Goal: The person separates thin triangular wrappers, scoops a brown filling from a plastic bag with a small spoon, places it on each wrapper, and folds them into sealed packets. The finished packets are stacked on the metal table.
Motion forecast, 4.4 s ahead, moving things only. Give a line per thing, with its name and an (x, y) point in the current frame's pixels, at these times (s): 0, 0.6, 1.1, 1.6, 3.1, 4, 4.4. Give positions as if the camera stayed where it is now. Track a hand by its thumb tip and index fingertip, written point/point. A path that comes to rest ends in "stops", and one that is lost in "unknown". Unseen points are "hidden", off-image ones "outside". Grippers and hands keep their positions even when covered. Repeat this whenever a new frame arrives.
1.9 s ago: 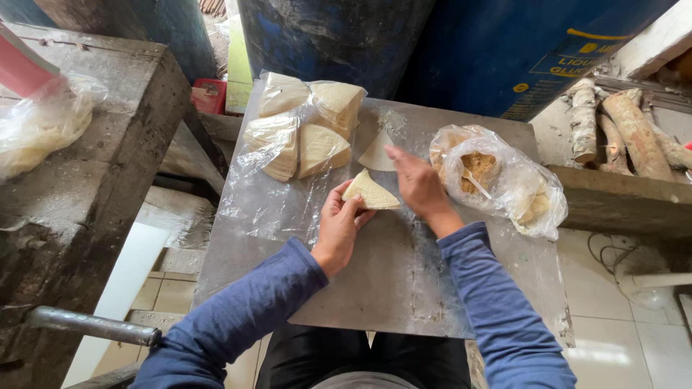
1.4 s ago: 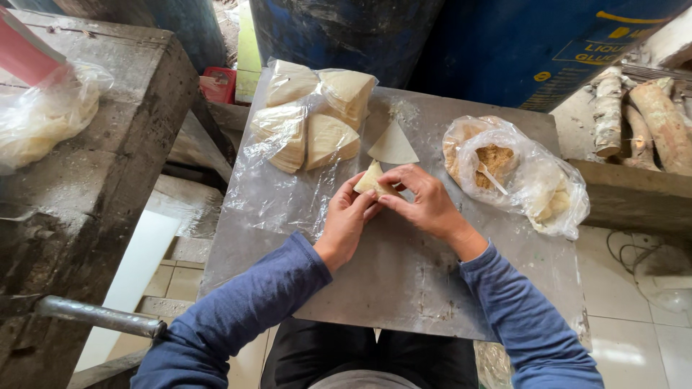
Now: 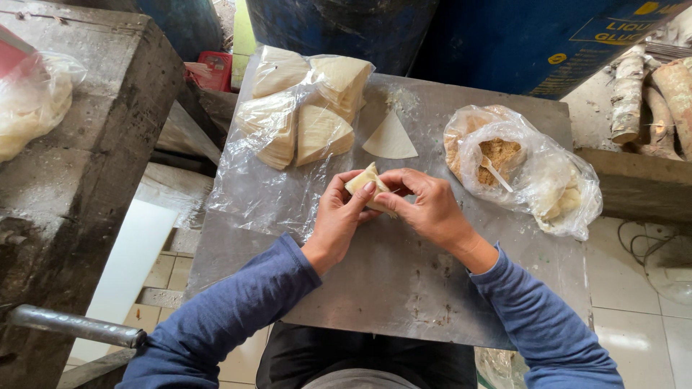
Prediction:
thin triangular wrapper: hidden (383, 184) (383, 189) (382, 191) (388, 133) (385, 135) (386, 140)
right hand: (382, 196)/(381, 178) (389, 186)/(386, 181) (388, 189)/(385, 187) (385, 189)/(385, 188) (389, 131)/(388, 124) (380, 156)/(377, 144) (381, 180)/(387, 164)

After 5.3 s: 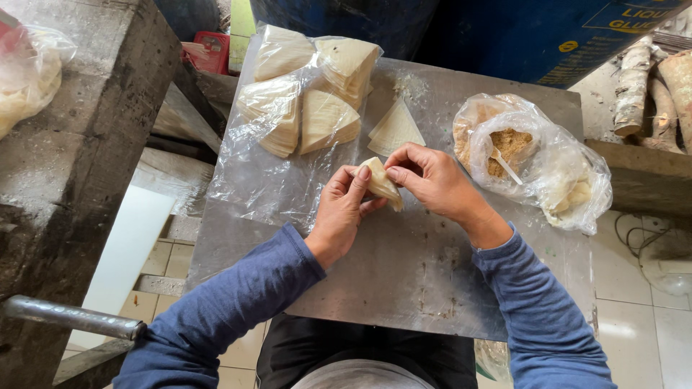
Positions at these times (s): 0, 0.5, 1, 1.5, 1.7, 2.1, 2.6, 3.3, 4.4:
thin triangular wrapper: hidden (394, 176) (430, 110) (394, 133) stops
left hand: (364, 171)/(370, 178) (368, 174)/(369, 175) (365, 175)/(367, 174) (366, 176)/(368, 175) (367, 176)/(369, 175) (367, 175)/(369, 175) (371, 179)/(377, 177) stops
right hand: (390, 172)/(388, 168) (391, 168)/(389, 166) (424, 116)/(424, 116) (390, 158)/(386, 143) (388, 161)/(384, 146) (389, 158)/(385, 142) (389, 188)/(389, 168) (392, 184)/(387, 179) (388, 189)/(390, 178)

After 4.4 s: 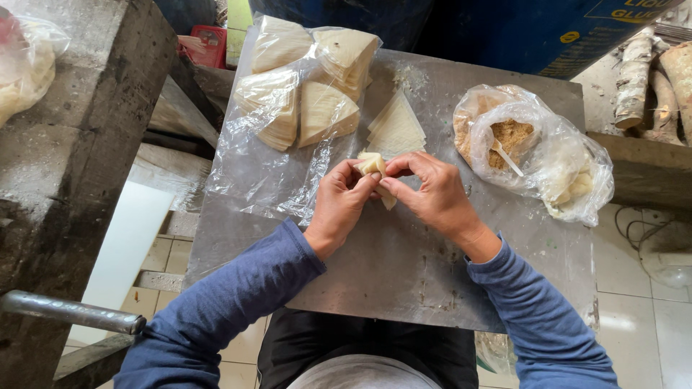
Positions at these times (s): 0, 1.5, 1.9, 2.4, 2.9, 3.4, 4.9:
thin triangular wrapper: hidden hidden hidden hidden hidden (390, 166) (398, 141)
left hand: (376, 174)/(376, 166) (366, 173)/(367, 167) (366, 172)/(368, 166) (367, 171)/(370, 165) (371, 173)/(375, 164) (371, 171)/(375, 163) (358, 166)/(360, 158)
right hand: (387, 181)/(390, 169) (394, 160)/(389, 142) (388, 166)/(385, 148) (399, 152)/(395, 136) (392, 176)/(389, 165) (402, 159)/(396, 151) (395, 174)/(389, 154)

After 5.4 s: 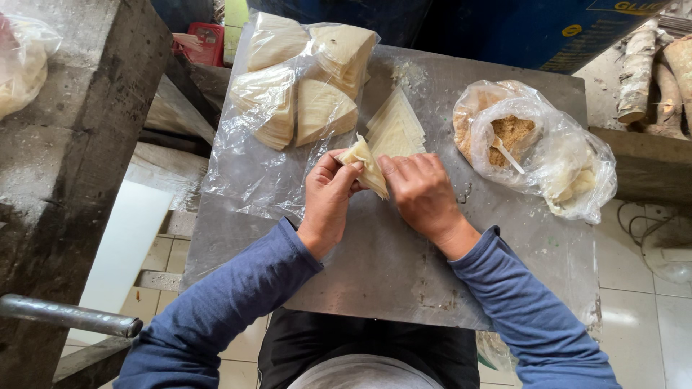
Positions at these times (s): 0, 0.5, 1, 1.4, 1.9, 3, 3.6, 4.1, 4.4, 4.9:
small stack of triangular wrappers: (364, 165) (373, 163) (362, 166) (360, 164) (361, 164) (375, 171) (376, 170) (377, 172) (369, 165) (356, 154)
thin triangular wrapper: hidden hidden (443, 126) (394, 143) (396, 147) (398, 143) (398, 143) (398, 143) (398, 143) hidden
thin triangular wrapper: hidden hidden hidden hidden hidden hidden (387, 165) (391, 160) (432, 131) (397, 158)
left hand: (357, 163)/(359, 156) (371, 169)/(372, 164) (355, 158)/(354, 159) (351, 157)/(351, 157) (353, 157)/(352, 158) (369, 166)/(371, 164) (369, 166)/(372, 164) (373, 167)/(371, 164) (364, 160)/(364, 156) (348, 149)/(348, 146)
right hand: (390, 175)/(382, 154) (389, 173)/(387, 161) (454, 121)/(452, 115) (399, 167)/(394, 151) (387, 184)/(383, 164) (391, 171)/(389, 163) (396, 172)/(395, 163) (400, 164)/(398, 159) (450, 127)/(446, 121) (414, 154)/(411, 147)

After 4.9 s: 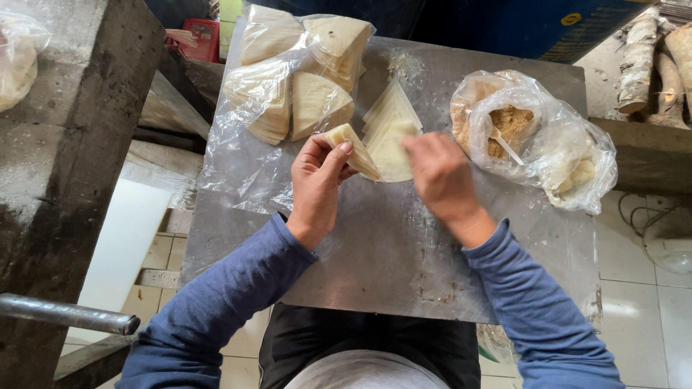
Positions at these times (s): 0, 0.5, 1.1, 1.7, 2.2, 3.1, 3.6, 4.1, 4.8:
small stack of triangular wrappers: (353, 149) (353, 150) (357, 151) (378, 166) (361, 151) (355, 151) (378, 165) (383, 176) (356, 153)
thin triangular wrapper: (394, 153) (389, 157) (397, 170) (397, 170) (397, 170) hidden hidden hidden hidden
thin triangular wrapper: hidden hidden hidden (398, 154) (459, 129) (394, 167) (401, 181) stops
thin triangular wrapper: hidden hidden hidden hidden hidden hidden hidden (400, 171) (423, 153)
left hand: (345, 144)/(344, 142) (345, 146)/(345, 145) (353, 149)/(351, 146) (376, 168)/(373, 165) (355, 149)/(352, 146) (348, 146)/(346, 144) (382, 176)/(376, 172) (383, 176)/(381, 173) (353, 147)/(348, 148)
right hand: (412, 149)/(408, 142) (381, 186)/(382, 175) (401, 172)/(403, 164) (409, 162)/(400, 154) (470, 121)/(464, 117) (387, 196)/(384, 181) (388, 192)/(395, 169) (401, 182)/(398, 168) (427, 163)/(424, 152)

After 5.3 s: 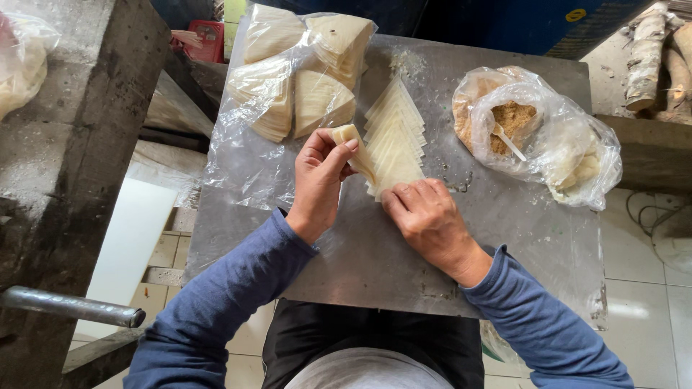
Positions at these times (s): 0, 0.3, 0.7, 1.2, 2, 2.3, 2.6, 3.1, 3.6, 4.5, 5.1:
small stack of triangular wrappers: (355, 148) (355, 148) (356, 149) (383, 165) (388, 175) (387, 176) (387, 177) (358, 149) (356, 150) (385, 173) (395, 185)
thin triangular wrapper: (396, 172) (398, 173) (397, 174) (399, 195) (399, 195) (399, 195) (399, 195) (399, 195) hidden hidden hidden
thin triangular wrapper: hidden hidden hidden hidden hidden (401, 175) (405, 174) (456, 145) (394, 184) (397, 204) (397, 204)
left hand: (350, 142)/(344, 143) (351, 144)/(345, 144) (354, 144)/(347, 145) (381, 169)/(379, 164) (391, 179)/(387, 172) (393, 183)/(388, 173) (387, 176)/(385, 169) (352, 144)/(349, 143) (350, 145)/(345, 145) (382, 173)/(380, 166) (395, 189)/(396, 176)
right hand: (390, 206)/(388, 195) (388, 209)/(386, 198) (389, 210)/(386, 197) (398, 192)/(409, 166) (403, 190)/(404, 180) (403, 194)/(408, 188) (412, 180)/(413, 176) (459, 144)/(460, 136) (400, 217)/(391, 205) (405, 196)/(413, 174) (413, 191)/(413, 179)

